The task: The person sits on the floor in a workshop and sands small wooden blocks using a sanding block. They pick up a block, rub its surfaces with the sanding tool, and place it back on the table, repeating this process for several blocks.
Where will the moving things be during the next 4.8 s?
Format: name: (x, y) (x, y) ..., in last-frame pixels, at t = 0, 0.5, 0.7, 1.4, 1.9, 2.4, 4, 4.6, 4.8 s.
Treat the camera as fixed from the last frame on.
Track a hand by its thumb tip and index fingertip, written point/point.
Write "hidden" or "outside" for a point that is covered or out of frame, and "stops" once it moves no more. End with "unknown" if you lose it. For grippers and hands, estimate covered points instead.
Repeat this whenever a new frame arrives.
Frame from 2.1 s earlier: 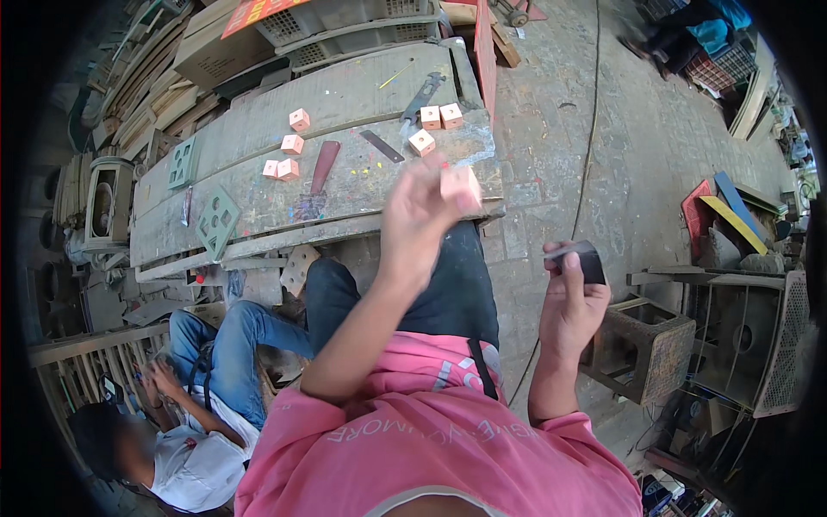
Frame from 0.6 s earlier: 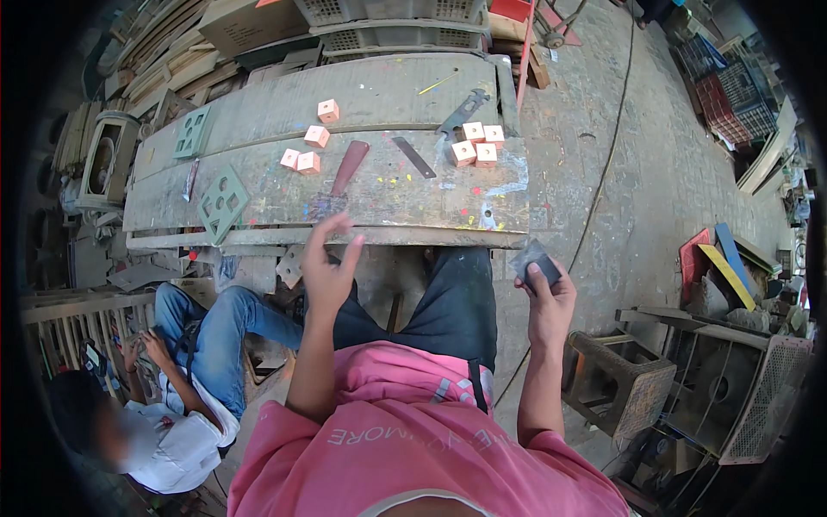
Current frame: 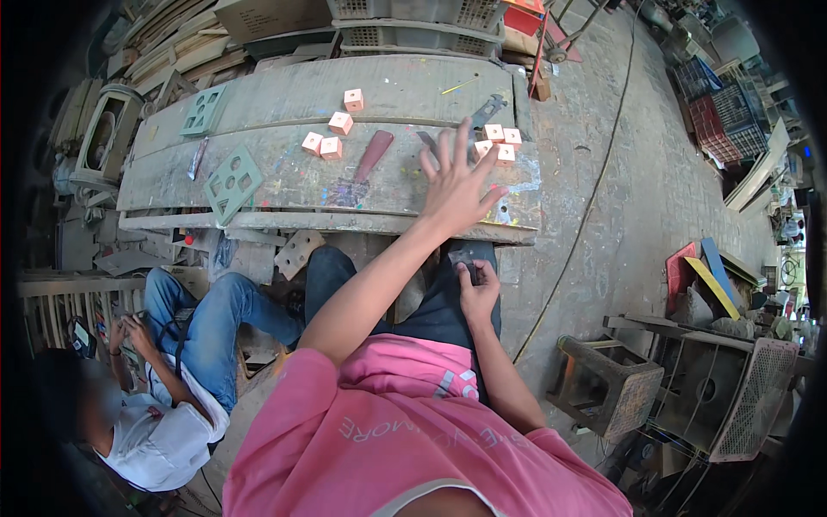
pink wooden cube with holes: (505, 154) (505, 154) (506, 152) (525, 210) (533, 231) (542, 266) (556, 298) (563, 305) (573, 316)
folded sandpaper, black and yellow: (467, 265) (469, 264) (473, 265) (531, 231) (545, 241) (610, 300) (563, 331) (655, 301) (643, 300)
left hand: (501, 190)/(494, 151) (514, 187)/(510, 153) (510, 180)/(508, 158) (522, 221)/(530, 158) (522, 240)/(526, 181) (503, 256)/(523, 240) (506, 284)/(523, 293) (512, 291)/(540, 273) (521, 306)/(540, 281)
right hand: (462, 265)/(466, 265) (465, 265)/(468, 265) (471, 265)/(475, 265) (544, 235)/(530, 214) (563, 248)/(549, 231) (595, 288)/(605, 270) (554, 323)/(556, 316) (650, 289)/(653, 279) (637, 301)/(650, 289)

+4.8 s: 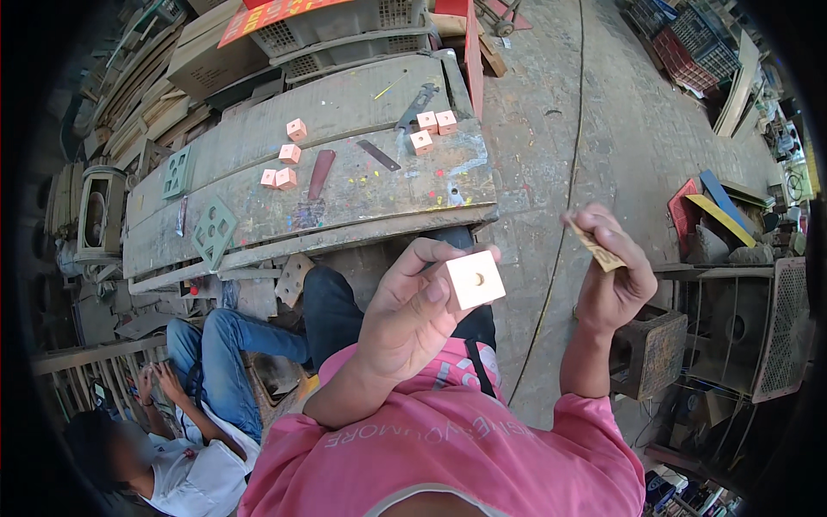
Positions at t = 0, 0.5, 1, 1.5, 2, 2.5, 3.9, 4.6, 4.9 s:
pink wooden cube with holes: (473, 280) (463, 297) (457, 298) (474, 311) (468, 314) (460, 308) (420, 298) (430, 258) (431, 264)
folded sandpaper, black and yellow: (594, 244) (520, 328) (511, 335) (515, 348) (599, 277) (543, 238) (554, 248) (469, 303) (548, 253)
left hand: (427, 282)/(455, 253) (444, 313)/(453, 254) (452, 314)/(444, 237) (474, 336)/(449, 241) (477, 328)/(468, 271) (462, 320)/(468, 272) (433, 314)/(411, 252) (409, 290)/(457, 237) (395, 273)/(449, 229)
right hand: (592, 248)/(594, 230) (505, 356)/(493, 326) (499, 340)/(489, 317) (524, 351)/(500, 323) (586, 285)/(580, 259) (540, 263)/(525, 251) (536, 266)/(529, 238) (464, 311)/(442, 298) (523, 249)/(520, 233)

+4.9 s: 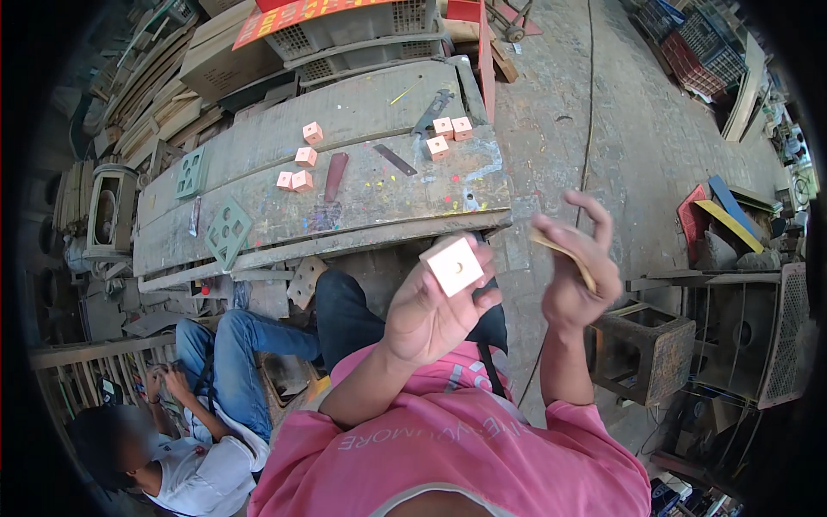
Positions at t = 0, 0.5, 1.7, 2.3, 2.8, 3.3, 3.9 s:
pink wooden cube with holes: (452, 265) (459, 280) (458, 262) (470, 269) (474, 277) (458, 204) (461, 171)
folded sandpaper, black and yellow: (565, 256) (519, 328) (559, 286) (503, 301) (521, 304) (516, 199) (478, 167)
left hand: (418, 272)/(470, 231) (419, 293)/(442, 253) (423, 259)/(451, 227) (432, 252)/(465, 241) (438, 253)/(474, 249) (467, 220)/(450, 183) (470, 186)/(449, 151)
right hand: (541, 252)/(539, 236) (500, 332)/(497, 310) (540, 288)/(536, 272) (494, 298)/(486, 282) (519, 298)/(497, 278) (516, 194)/(504, 193) (489, 166)/(489, 157)

